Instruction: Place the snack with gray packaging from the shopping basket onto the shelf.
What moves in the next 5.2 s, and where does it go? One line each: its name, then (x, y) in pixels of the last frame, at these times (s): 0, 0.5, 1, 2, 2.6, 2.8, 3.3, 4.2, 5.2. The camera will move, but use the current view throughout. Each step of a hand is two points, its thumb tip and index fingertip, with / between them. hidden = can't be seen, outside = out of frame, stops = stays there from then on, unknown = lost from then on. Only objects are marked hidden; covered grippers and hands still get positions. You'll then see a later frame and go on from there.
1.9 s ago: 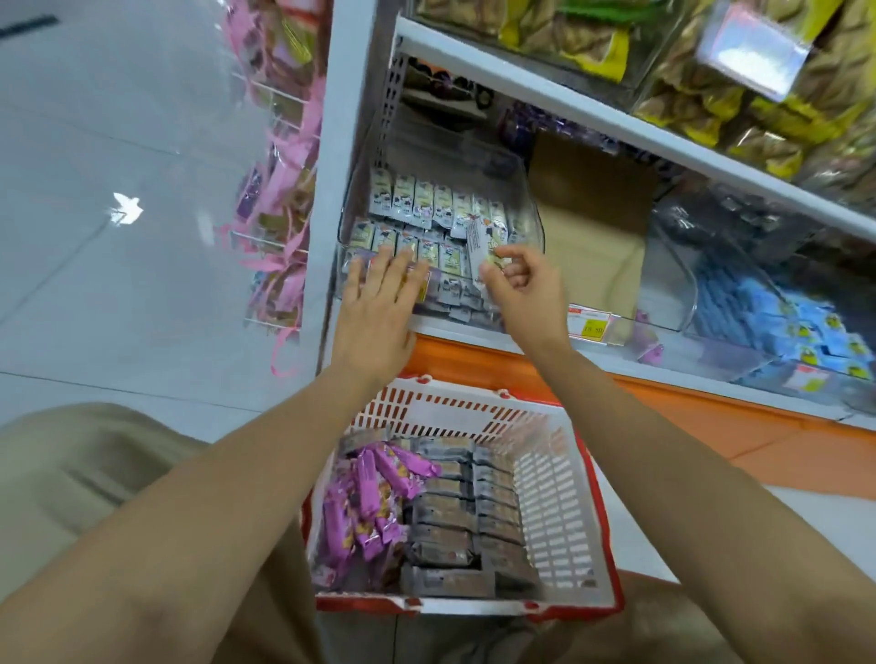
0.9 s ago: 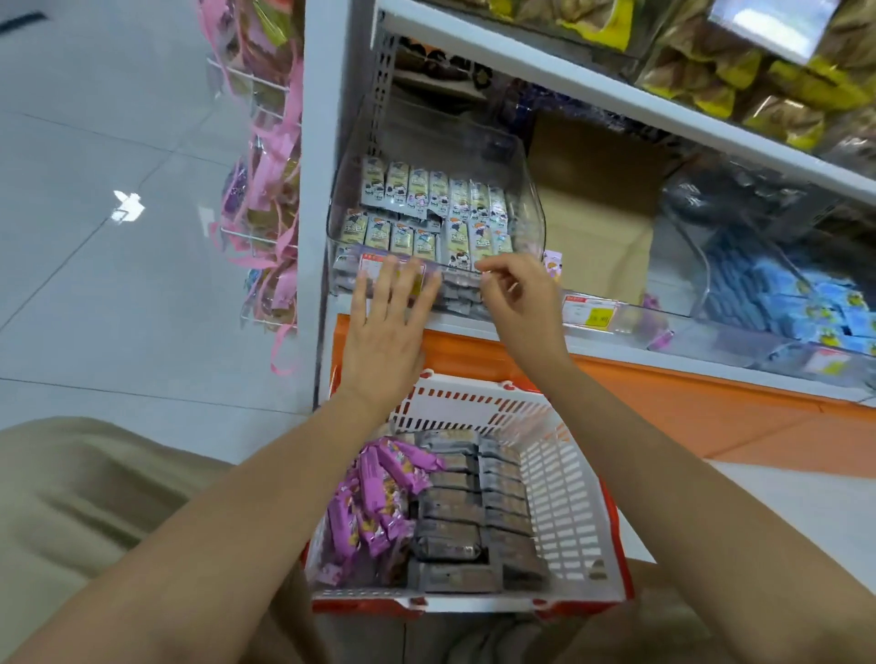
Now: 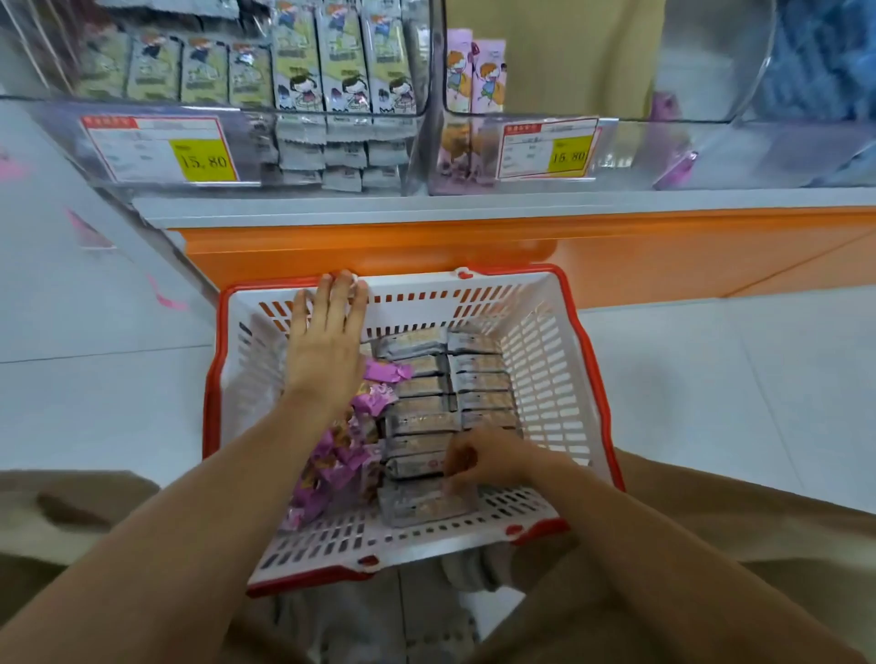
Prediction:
gray snack packet: (427, 493) (425, 496) (438, 351) (253, 55) (229, 31) (243, 56) stops
left hand: (363, 343)/(355, 276) (366, 344)/(359, 275) (433, 368)/(433, 325) (195, 207)/(135, 70) (196, 217)/(147, 81) (195, 225)/(150, 85) (317, 300)/(325, 225) (351, 365)/(352, 291) (367, 327)/(385, 321)
right hand: (445, 483)/(447, 469) (449, 486)/(448, 477) (459, 333)/(464, 351) (279, 97)/(286, 63) (226, 65)/(247, 60) (236, 57)/(243, 69) (396, 223)/(369, 226) (441, 436)/(438, 408) (380, 344)/(409, 294)

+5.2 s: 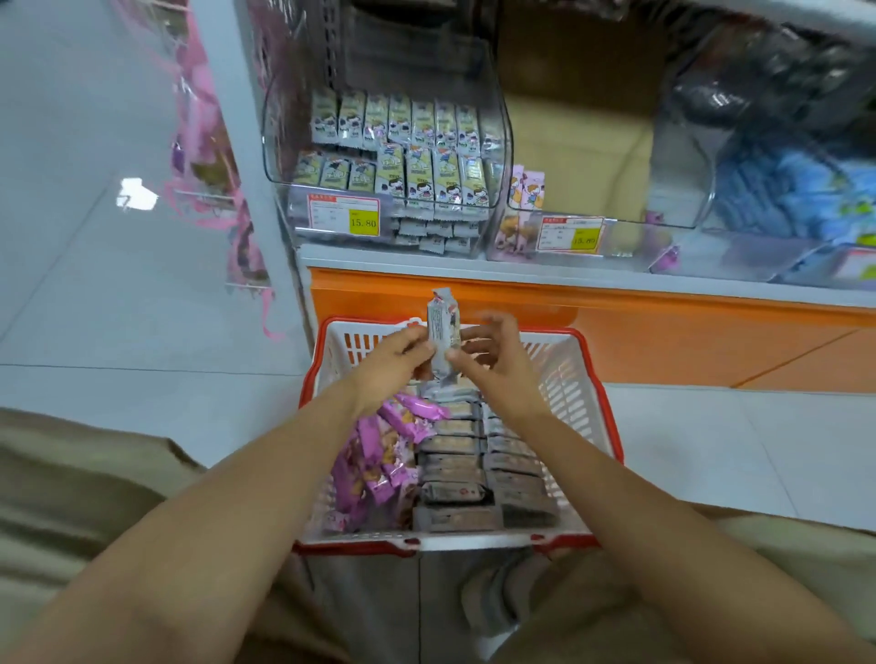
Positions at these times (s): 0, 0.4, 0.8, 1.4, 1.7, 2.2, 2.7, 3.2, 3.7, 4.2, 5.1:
gray snack packet: (443, 333) (419, 250) (365, 153) (350, 165) (361, 169) stops
gray snack packet: hidden hidden hidden hidden hidden hidden hidden hidden (501, 413) (488, 405) (413, 274)
left hand: (435, 345)/(448, 343) (364, 267)/(371, 223) (323, 257)/(318, 171) (317, 266)/(325, 186) (332, 273)/(328, 189) (412, 352)/(420, 300) (420, 368)/(423, 318) (411, 375)/(419, 323) (410, 374)/(421, 322) (421, 368)/(422, 321) (383, 231)/(381, 239)
right hand: (447, 352)/(471, 320) (426, 273)/(441, 251) (361, 151)/(378, 142) (354, 156)/(371, 180) (385, 168)/(375, 171) (481, 360)/(479, 354) (490, 420)/(494, 413) (491, 434)/(492, 417) (488, 448)/(490, 426) (490, 395)/(497, 387) (431, 300)/(429, 273)

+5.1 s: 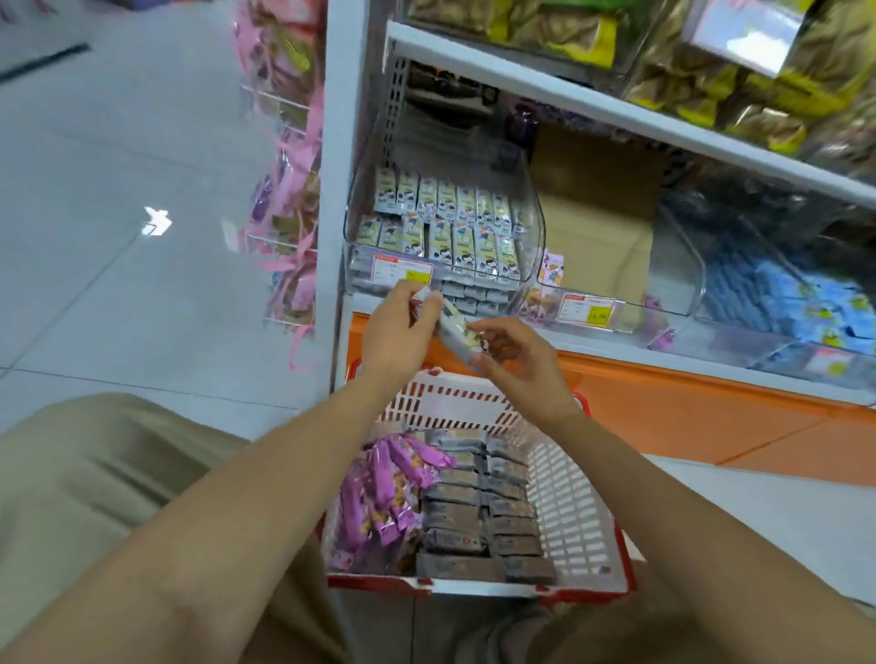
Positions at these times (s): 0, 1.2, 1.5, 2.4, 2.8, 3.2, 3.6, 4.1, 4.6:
gray snack packet: (453, 329) (393, 231) stops
gray snack packet: hidden hidden hidden (499, 446) (500, 447) (483, 401) (456, 361) (414, 237) (369, 222)
left hand: (436, 291)/(431, 297) (359, 322)/(364, 259) (424, 363)/(429, 334) (435, 420)/(439, 374) (429, 420)/(439, 373) (439, 377)/(430, 378) (441, 335)/(442, 345) (357, 306)/(353, 236) (334, 305)/(352, 238)
right hand: (472, 353)/(471, 329) (410, 233)/(404, 220) (478, 340)/(470, 334) (496, 476)/(502, 457) (498, 467)/(503, 452) (487, 413)/(500, 391) (464, 380)/(476, 366) (428, 245)/(435, 234) (355, 216)/(365, 223)

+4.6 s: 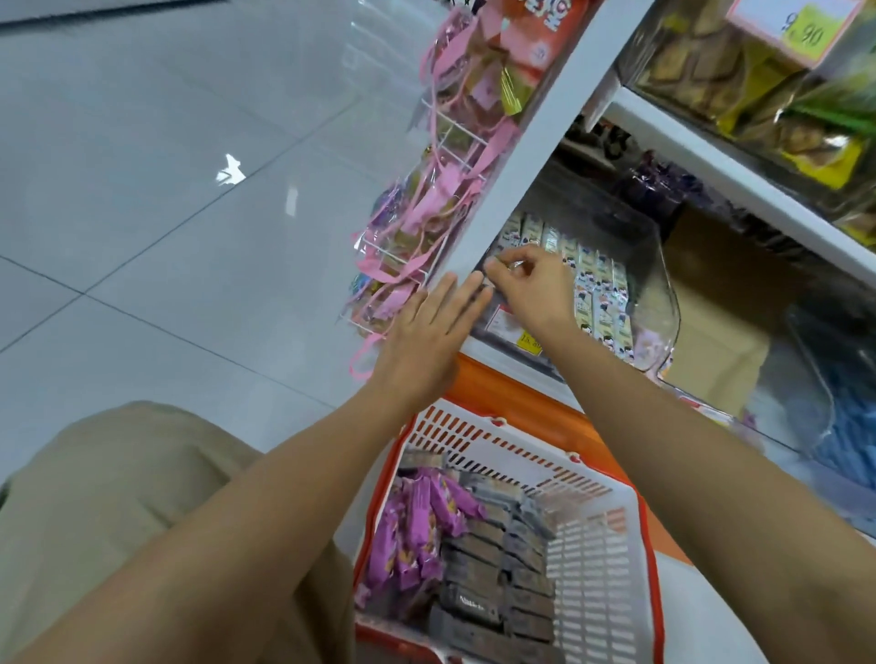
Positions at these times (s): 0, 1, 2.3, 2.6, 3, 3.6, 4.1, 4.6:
gray snack packet: hidden hidden (546, 510) (582, 466) (595, 420) (636, 276) (622, 267) (627, 266)
left hand: (440, 340)/(483, 281) (505, 452)/(530, 412) (510, 465)/(519, 427) (555, 430)/(544, 445) (589, 379)/(569, 369) (514, 350)/(537, 304) (505, 339)/(531, 311) (495, 344)/(531, 310)
right hand: (490, 257)/(494, 265) (566, 485)/(562, 472) (551, 514)/(563, 503) (598, 483)/(610, 469) (609, 454)/(621, 439) (649, 286)/(656, 284) (625, 277)/(630, 283) (621, 278)/(628, 260)

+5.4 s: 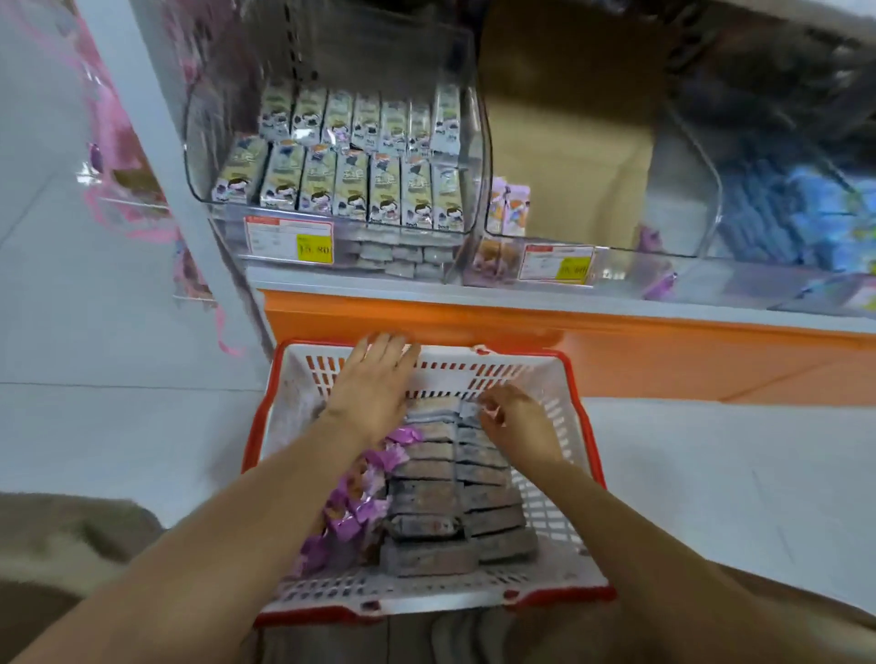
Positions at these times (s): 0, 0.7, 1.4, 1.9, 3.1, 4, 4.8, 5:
gray snack packet: (433, 405) (433, 405) (447, 395) (424, 347) (412, 102) (419, 112) stops
left hand: (411, 390)/(419, 331) (383, 406)/(398, 351) (412, 389)/(407, 363) (398, 313)/(399, 325) (329, 260)/(323, 208) (398, 379)/(405, 333) (372, 395)/(375, 338) (371, 396)/(376, 338)
right hand: (482, 412)/(478, 400) (480, 436)/(480, 399) (461, 410)/(462, 382) (442, 377)/(453, 351) (407, 110)/(423, 116) (470, 365)/(465, 356) (444, 404)/(445, 398) (446, 401)/(446, 396)

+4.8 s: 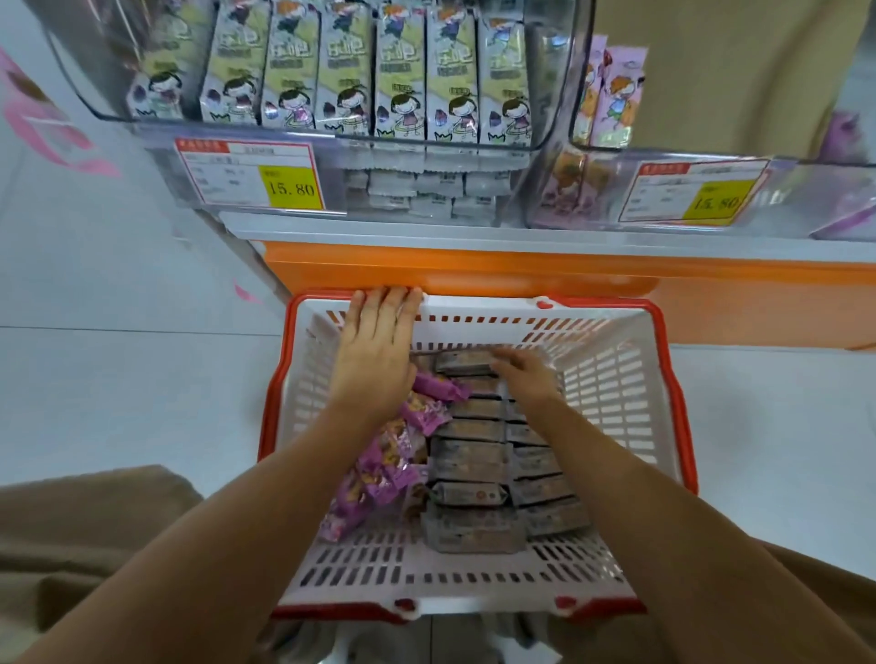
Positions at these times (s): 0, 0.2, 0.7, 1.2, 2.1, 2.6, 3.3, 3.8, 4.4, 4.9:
gray snack packet: (467, 361) (467, 360) (475, 360) (439, 341) outside outside outside outside hidden hidden
left hand: (407, 358)/(408, 289) (405, 358)/(409, 289) (439, 366)/(441, 305) (445, 347)/(461, 324) (290, 234)/(274, 108) (263, 189)/(290, 115) (326, 289)/(328, 163) (427, 358)/(431, 284) (401, 359)/(409, 289) (394, 363)/(409, 291)
right hand: (494, 362)/(495, 352) (496, 359)/(496, 351) (509, 344)/(501, 341) (472, 365)/(480, 324) outside outside (427, 192)/(404, 184) (528, 380)/(521, 368) (483, 387)/(494, 361) (492, 378)/(489, 368)

